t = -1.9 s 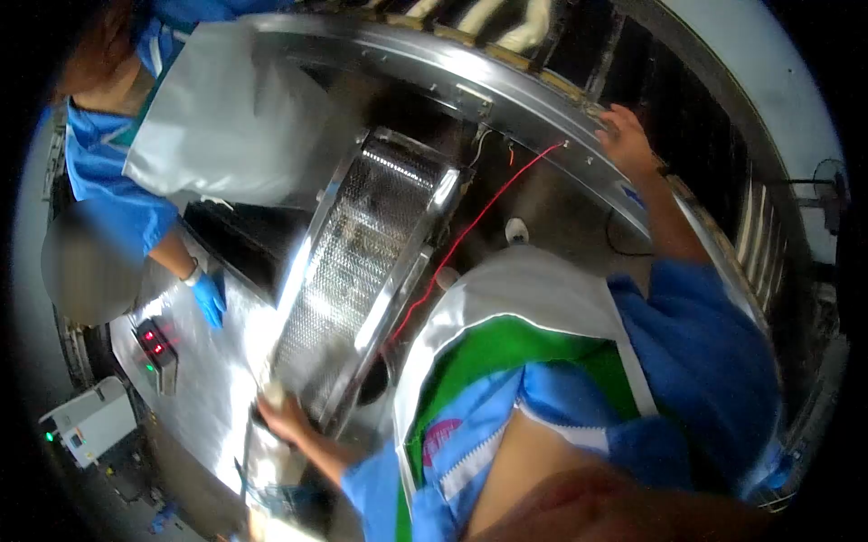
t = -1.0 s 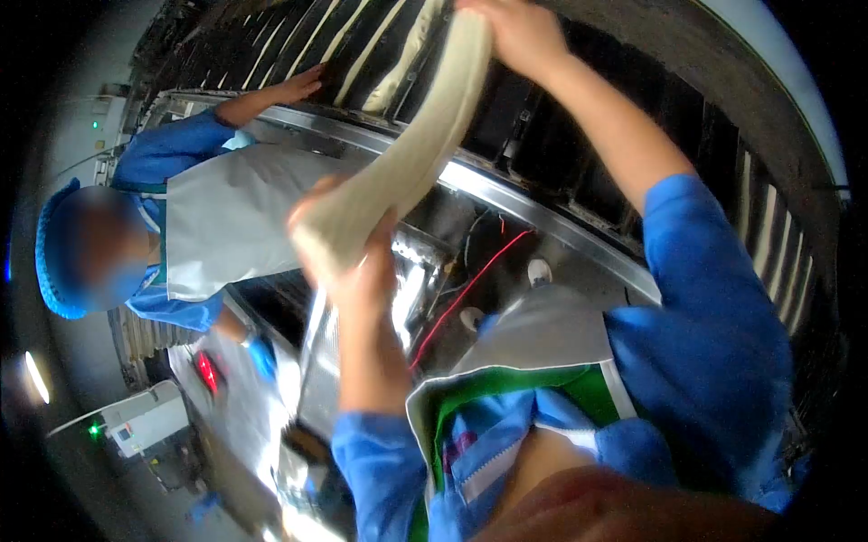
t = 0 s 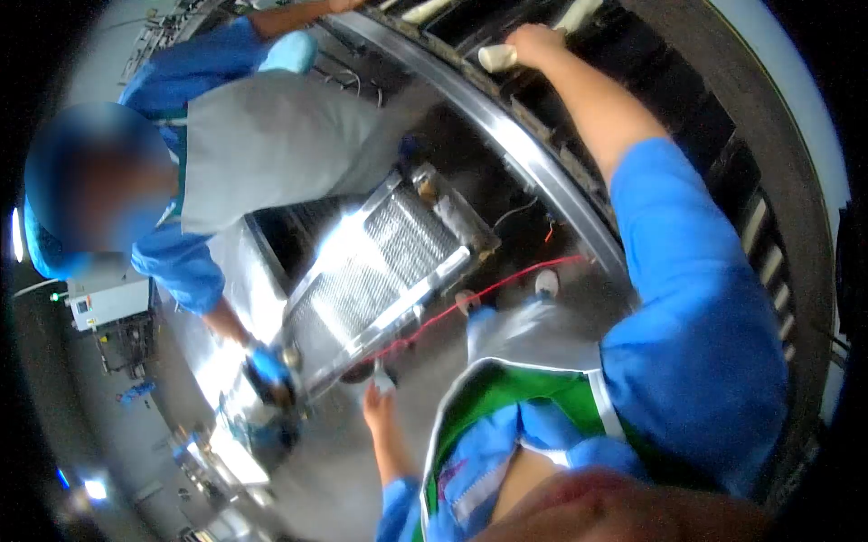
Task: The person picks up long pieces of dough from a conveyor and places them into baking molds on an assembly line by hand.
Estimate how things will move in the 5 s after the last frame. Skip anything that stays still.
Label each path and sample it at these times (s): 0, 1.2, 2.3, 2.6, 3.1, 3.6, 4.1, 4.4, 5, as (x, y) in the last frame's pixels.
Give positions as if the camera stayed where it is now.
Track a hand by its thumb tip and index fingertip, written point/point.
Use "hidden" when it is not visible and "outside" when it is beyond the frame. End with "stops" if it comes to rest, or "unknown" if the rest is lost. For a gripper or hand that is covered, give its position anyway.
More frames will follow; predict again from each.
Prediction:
long pale dough piece: (545, 37) outside stops
long pale dough piece: hidden hidden (280, 376) (283, 375) (213, 418) (278, 414) (515, 477) (734, 454) (719, 377)
left hand: (389, 392)/(371, 382) (281, 382)/(262, 380) (284, 383)/(272, 375) (285, 376)/(272, 368) (193, 422)/(181, 415) (183, 475)/(133, 415) outside/(393, 533) unknown
right hand: (518, 52)/(513, 46) (564, 292)/(568, 270) (576, 282)/(579, 261) (536, 303)/(539, 284) (415, 307)/(398, 278) (466, 303)/(457, 286) (641, 464)/(670, 462) (674, 494)/(700, 495) (706, 388)/(712, 383)

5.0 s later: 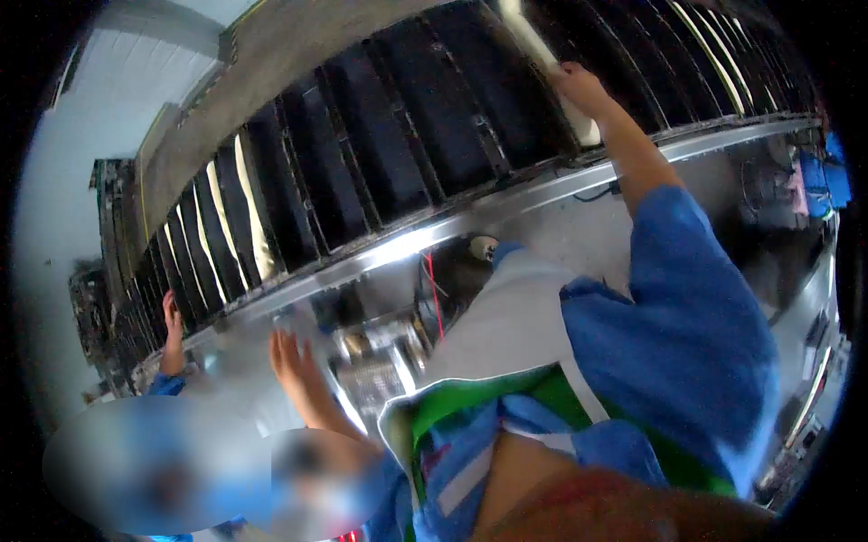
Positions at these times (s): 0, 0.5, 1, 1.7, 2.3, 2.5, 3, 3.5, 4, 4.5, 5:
long pale dough piece: hidden hidden hidden hidden (456, 505) (452, 501) outside (358, 293) (352, 152) (316, 206) (316, 206)
left hand: (282, 345)/(274, 333) (373, 438)/(362, 435) (424, 469)/(417, 474) (459, 509)/(450, 518) (460, 507)/(450, 510) (457, 500)/(445, 503) outside (354, 393)/(296, 376) (416, 416)/(402, 416) (396, 472)/(387, 475) (397, 500)/(390, 510)
right hand: (550, 81)/(554, 74) (559, 94)/(569, 80) (526, 100)/(525, 81) (538, 115)/(534, 102) (529, 171)/(516, 158) (512, 199)/(493, 187) (419, 423)/(382, 425) (328, 209)/(289, 192) (369, 173)/(357, 177) (320, 233)/(313, 233) (344, 275)/(331, 267)

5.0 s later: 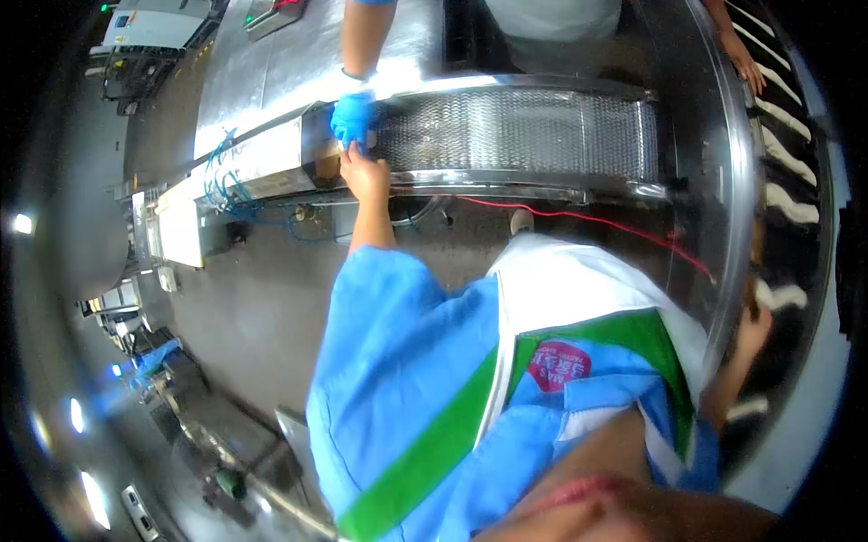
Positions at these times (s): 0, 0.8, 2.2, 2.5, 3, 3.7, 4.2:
long pale dough piece: hidden hidden (328, 150) (347, 146) (356, 124) (824, 317) (778, 362)
left hand: (384, 147)/(364, 129) (343, 170)/(318, 151) (345, 165)/(322, 147) (347, 158)/(338, 141) (364, 132)/(338, 119) unknown
right hand: (747, 287)/(757, 278) (737, 320)/(751, 311) (729, 329)/(742, 321) (728, 329)/(741, 321) (731, 337)/(746, 328) unknown

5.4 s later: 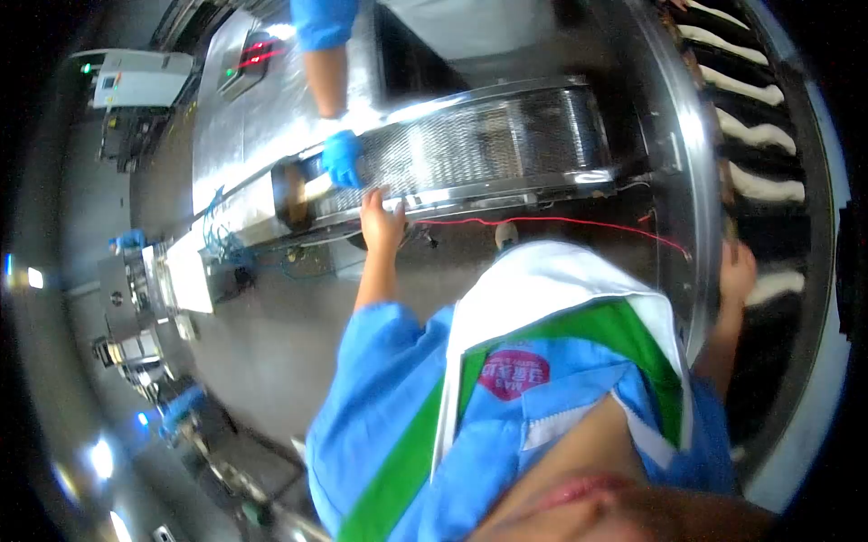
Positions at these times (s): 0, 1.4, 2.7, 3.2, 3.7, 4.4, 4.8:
long pale dough piece: hidden hidden (315, 170) (323, 84) (732, 192) (760, 42) (760, 42)
left hand: (400, 202)/(384, 187) (307, 205)/(299, 193) (319, 172)/(307, 165) (216, 104)/(239, 72) (794, 223)/(778, 124) (365, 195)/(354, 185) (329, 166)/(307, 154)
right hand: (728, 240)/(742, 231) (672, 256)/(692, 245) (652, 269)/(672, 256) (643, 190)/(633, 168) (824, 192)/(810, 183) (732, 197)/(754, 176) (731, 206)/(745, 189)

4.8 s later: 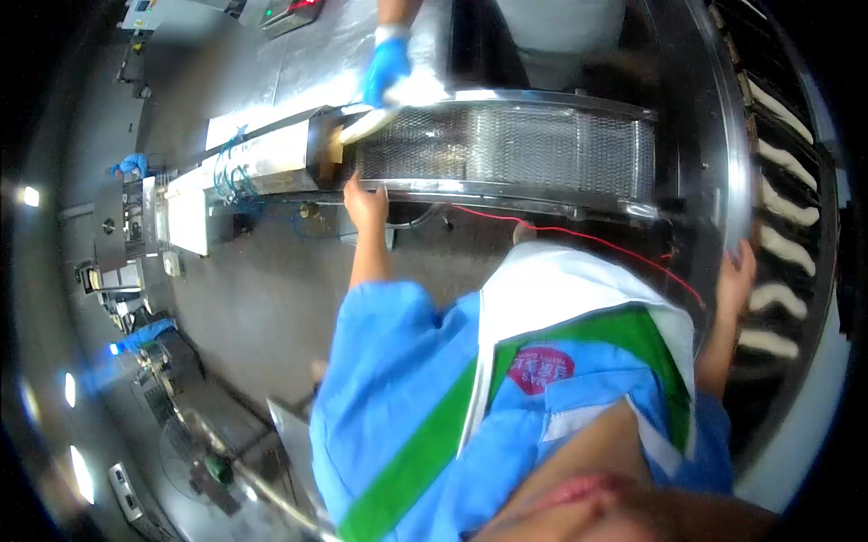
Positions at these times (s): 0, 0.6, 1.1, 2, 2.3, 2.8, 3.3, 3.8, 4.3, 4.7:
long pale dough piece: hidden hidden hidden (313, 173) (327, 174) (382, 136) (543, 56) hidden hidden hidden
left hand: (371, 203)/(348, 189) (328, 199)/(319, 186) (316, 202)/(305, 186) (318, 194)/(307, 178) (321, 191)/(310, 174) (346, 175)/(333, 160) (460, 120)/(447, 51) (372, 183)/(356, 159) (326, 196)/(317, 177) (320, 192)/(311, 175)
right hand: (719, 267)/(733, 254) (664, 287)/(681, 269) (660, 289)/(677, 271) (659, 289)/(677, 272) (660, 292)/(678, 275) (652, 293)/(671, 277) (669, 312)/(691, 298) (697, 358)/(712, 349) (668, 325)/(683, 309) (654, 319)/(671, 301)

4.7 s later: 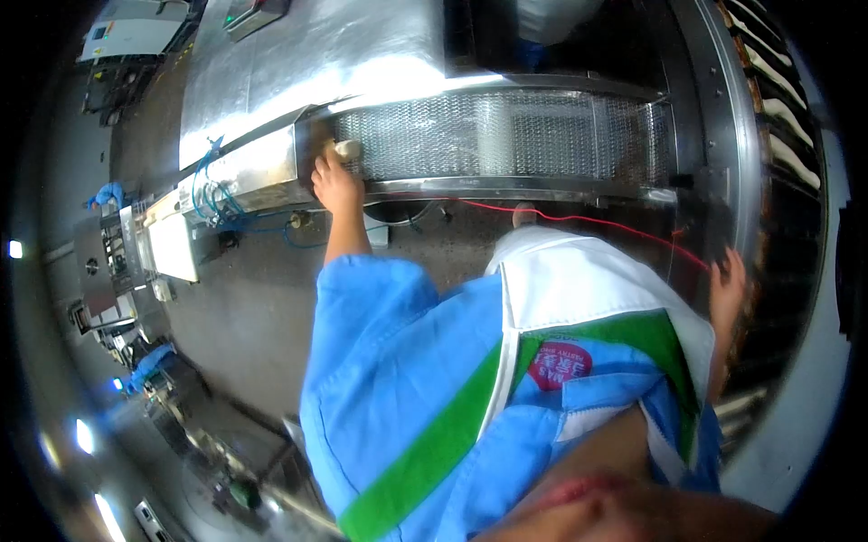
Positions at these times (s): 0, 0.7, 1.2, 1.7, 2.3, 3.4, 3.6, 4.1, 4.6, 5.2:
long pale dough piece: (346, 150) (325, 130) (830, 269) hidden (783, 407) (802, 404) stops
left hand: (344, 173)/(332, 153) (329, 107)/(287, 102) unknown
right hand: (718, 266)/(729, 248) (715, 267)/(728, 251) (828, 268)/(810, 232) (795, 393)/(794, 388) (775, 381)/(789, 371) (768, 386)/(774, 387) (781, 376)/(789, 377) (782, 373)/(790, 373) (780, 372)/(789, 370) (777, 368)/(786, 365)

